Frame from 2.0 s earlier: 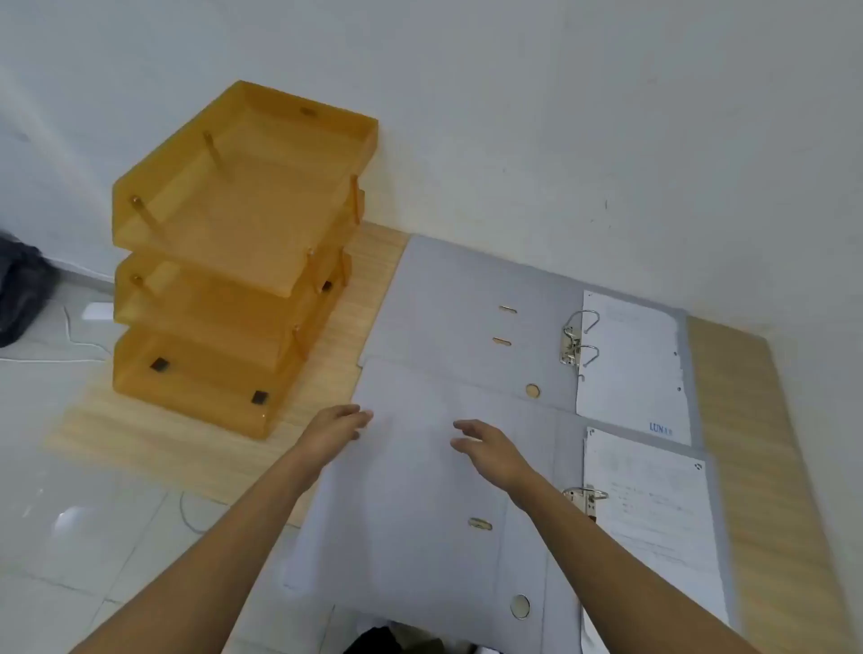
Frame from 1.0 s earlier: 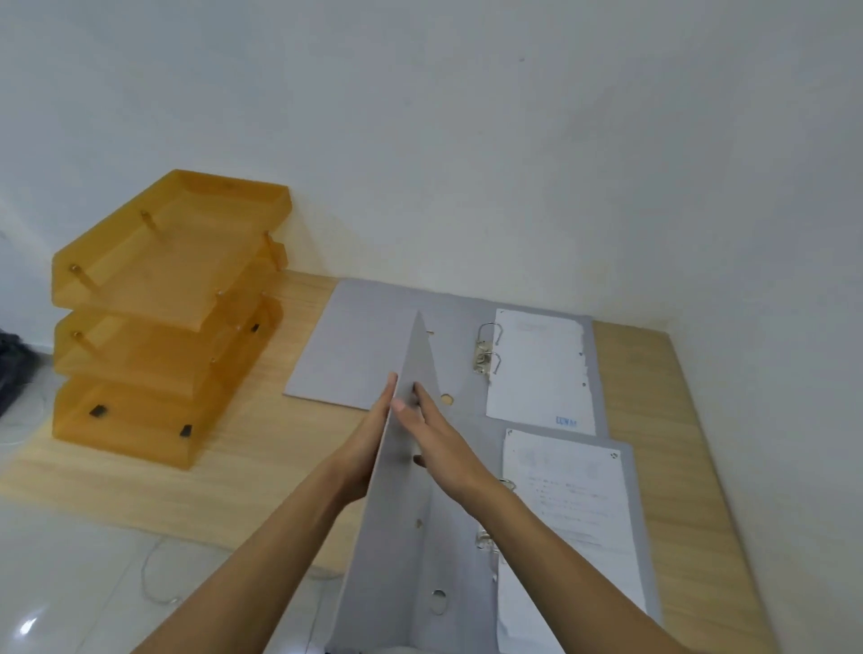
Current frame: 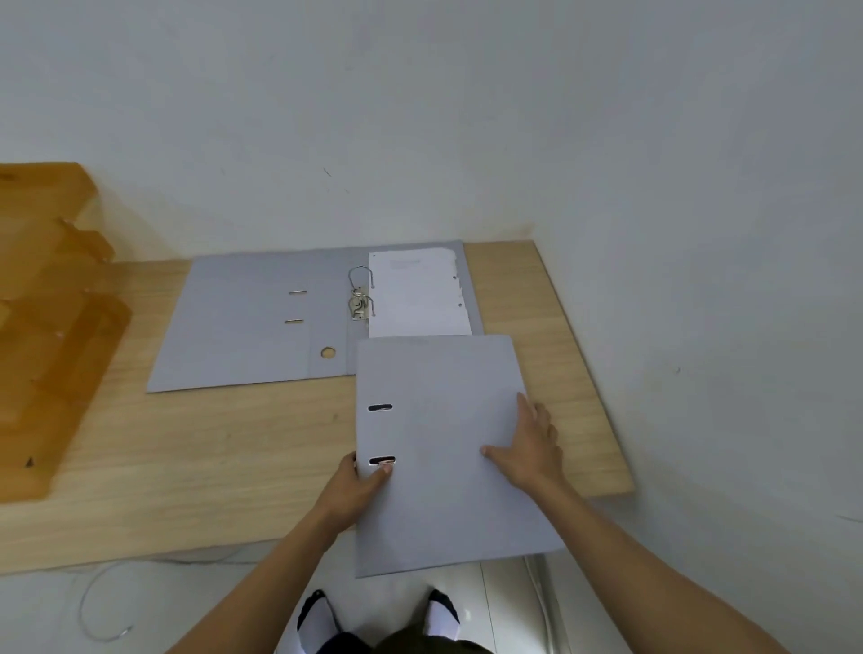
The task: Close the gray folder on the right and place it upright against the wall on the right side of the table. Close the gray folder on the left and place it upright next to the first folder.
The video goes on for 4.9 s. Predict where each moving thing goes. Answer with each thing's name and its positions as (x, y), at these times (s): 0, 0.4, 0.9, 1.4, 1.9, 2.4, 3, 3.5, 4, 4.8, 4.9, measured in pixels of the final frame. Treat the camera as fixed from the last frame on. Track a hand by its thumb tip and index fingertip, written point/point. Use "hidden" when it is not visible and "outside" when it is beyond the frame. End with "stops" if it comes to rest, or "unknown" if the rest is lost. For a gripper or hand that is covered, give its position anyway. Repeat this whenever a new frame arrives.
gray lever arch folder: (445, 452) (446, 455) (445, 455) (482, 413) (532, 311) (551, 289) (565, 241) (565, 243) (580, 252) stops
left hand: (393, 466)/(376, 459) (397, 476)/(370, 457) (385, 431)/(393, 450) (463, 362)/(481, 374) (525, 356)/(521, 290) (552, 323)/(531, 265) (587, 269)/(554, 213) (587, 273)/(554, 220) (532, 295)/(523, 273) (212, 375)/(208, 373) (194, 381)/(188, 380)
right hand: (481, 446)/(522, 395) (457, 479)/(473, 424) (442, 460)/(465, 428) (484, 353)/(496, 352) (509, 300)/(544, 255) (554, 305)/(569, 280) (592, 260)/(610, 253) (595, 270)/(616, 256) (549, 306)/(554, 290) (304, 354)/(311, 341) (285, 355)/(294, 343)

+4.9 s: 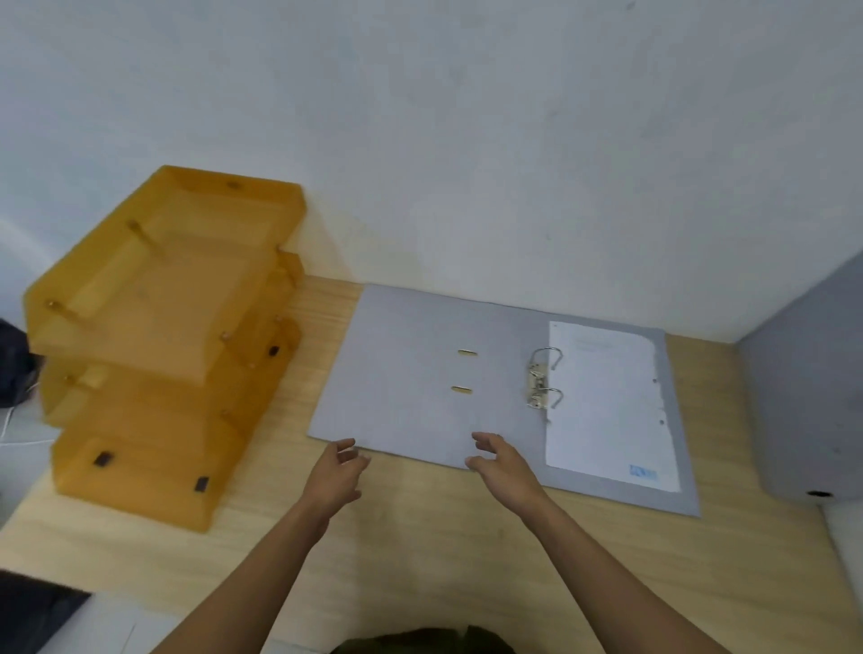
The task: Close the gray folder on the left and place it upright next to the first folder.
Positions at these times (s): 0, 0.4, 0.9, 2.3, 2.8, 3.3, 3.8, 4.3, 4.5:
gray lever arch folder: (506, 391) (503, 391) (503, 377) (594, 422) (588, 423) (598, 432) (674, 386) (733, 389) (749, 401)
left hand: (367, 456)/(354, 444) (336, 429)/(297, 425) (308, 355)/(368, 355) (574, 464)/(529, 428) (580, 481)/(529, 433) (597, 423)/(622, 443) (805, 474)/(783, 440) (816, 508)/(784, 430) (833, 516)/(781, 421)
right hand: (469, 455)/(471, 433) (432, 432)/(438, 420) (417, 391)/(416, 382) (696, 525)/(697, 493) (642, 505)/(640, 462) (681, 444)/(675, 435) (833, 411)/(779, 376) (838, 497)/outside (852, 512)/(861, 466)

